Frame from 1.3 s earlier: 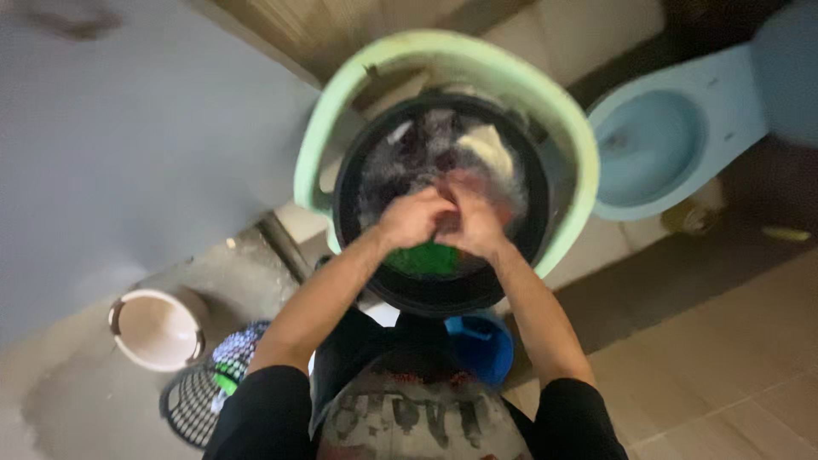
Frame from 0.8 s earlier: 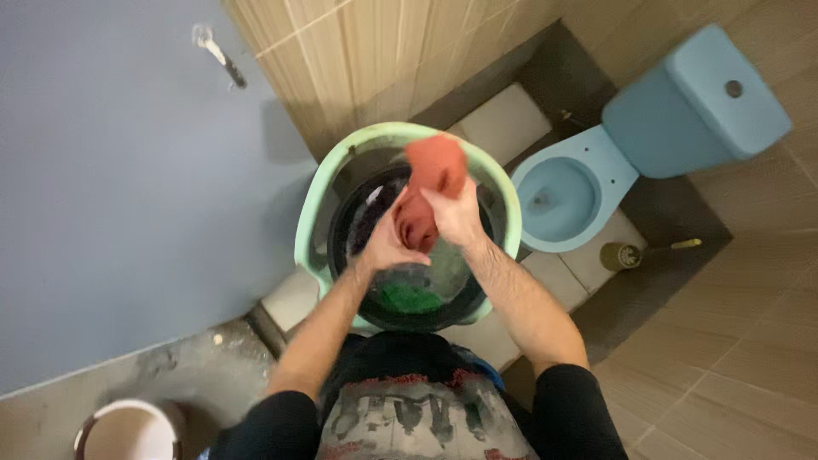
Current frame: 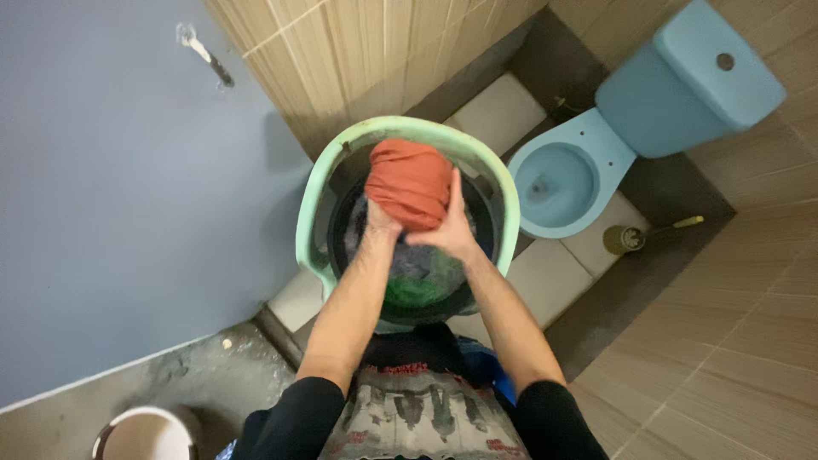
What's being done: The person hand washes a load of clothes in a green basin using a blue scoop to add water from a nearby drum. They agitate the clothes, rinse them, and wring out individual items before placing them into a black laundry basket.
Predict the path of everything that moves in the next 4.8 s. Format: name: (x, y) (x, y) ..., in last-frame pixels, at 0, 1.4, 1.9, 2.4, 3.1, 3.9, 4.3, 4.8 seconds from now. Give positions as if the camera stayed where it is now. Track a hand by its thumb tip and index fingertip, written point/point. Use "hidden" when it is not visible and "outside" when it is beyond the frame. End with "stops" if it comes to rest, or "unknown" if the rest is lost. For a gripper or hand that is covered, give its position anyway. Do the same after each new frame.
red-orange cloth: (409, 183) (400, 212) (403, 240) (404, 269) (399, 218) (284, 437) outside outside
left hand: (377, 171)/(396, 156) (411, 225)/(393, 204) (350, 198)/(385, 189) (406, 247)/(401, 232) (393, 200)/(387, 200) outside/(246, 453) outside (353, 312)/(331, 280)
right hand: (415, 241)/(453, 174) (402, 219)/(377, 219) (411, 253)/(383, 232) (403, 292)/(392, 254) (394, 239)/(408, 218) outside outside/(303, 436) (388, 266)/(398, 245)

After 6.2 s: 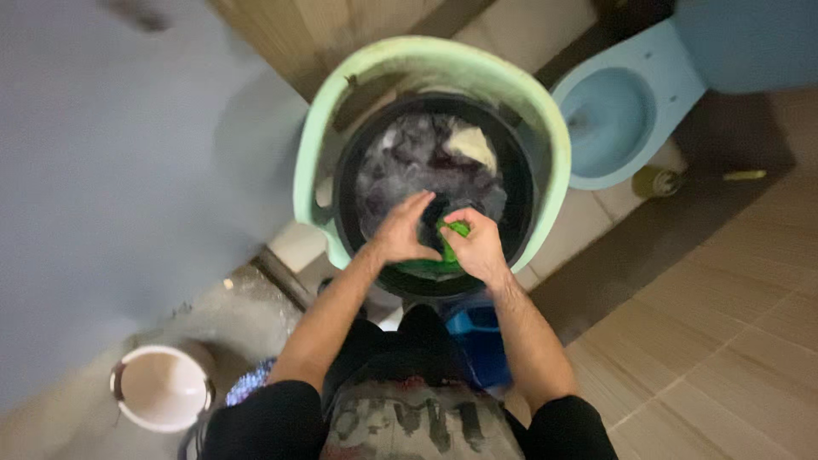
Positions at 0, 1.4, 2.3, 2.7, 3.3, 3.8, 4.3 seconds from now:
bright green cloth: (452, 241) (409, 133) (416, 146) (415, 160) (400, 198) (408, 167) (330, 240)
left hand: (436, 257)/(429, 192) (399, 129)/(414, 113) (433, 154)/(429, 141) (382, 141)/(413, 142) (404, 181)/(406, 170) (415, 151)/(405, 146) (275, 260)/(292, 248)
right hand: (445, 231)/(450, 224) (421, 163)/(439, 130) (427, 115)/(417, 109) (406, 205)/(395, 179) (409, 254)/(394, 207) (405, 207)/(423, 181) (312, 294)/(306, 254)

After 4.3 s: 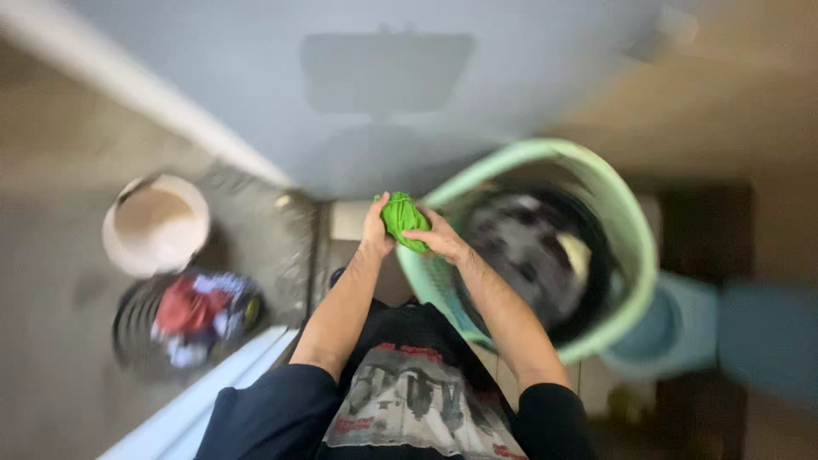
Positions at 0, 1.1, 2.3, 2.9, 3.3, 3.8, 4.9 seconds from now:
bright green cloth: (405, 220) (223, 331) stops
dark maroon garment: (530, 230) (530, 230) (530, 230) (505, 236) (509, 239) (495, 234) (543, 264)
left hand: (385, 194)/(398, 197) (227, 269)/(251, 265) (457, 262)/(474, 245) (434, 263)/(455, 236) (434, 270)/(466, 247) (444, 271)/(460, 250) (469, 274)/(476, 246)
right hand: (404, 233)/(409, 207) (315, 271)/(326, 251) (479, 276)/(506, 269) (442, 283)/(457, 279) (459, 295)/(494, 274) (465, 263)/(485, 271) (535, 310)/(551, 298)

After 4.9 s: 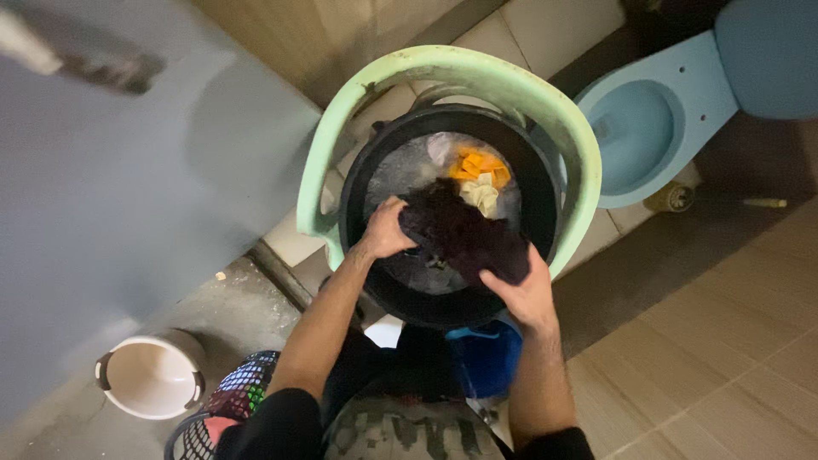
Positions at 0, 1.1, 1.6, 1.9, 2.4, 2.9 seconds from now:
dark maroon garment: (463, 233) (436, 198) (434, 231) (430, 220) (440, 263) (413, 240)
cream cloth: (479, 194) (468, 188) (502, 225) (485, 219) (470, 235) (434, 227)
bright orange cloth: (479, 165) (479, 165) (479, 165) (479, 165) (479, 165) (477, 187)
left hand: (418, 243)/(410, 208) (440, 225)/(428, 218) (403, 274)/(394, 249) (445, 263)/(446, 210) (431, 259)/(434, 236) (417, 242)/(400, 214)
right hand: (484, 278)/(502, 242) (462, 207)/(476, 183) (554, 258)/(555, 249) (481, 187)/(505, 162) (461, 191)/(468, 179) (427, 241)/(435, 223)

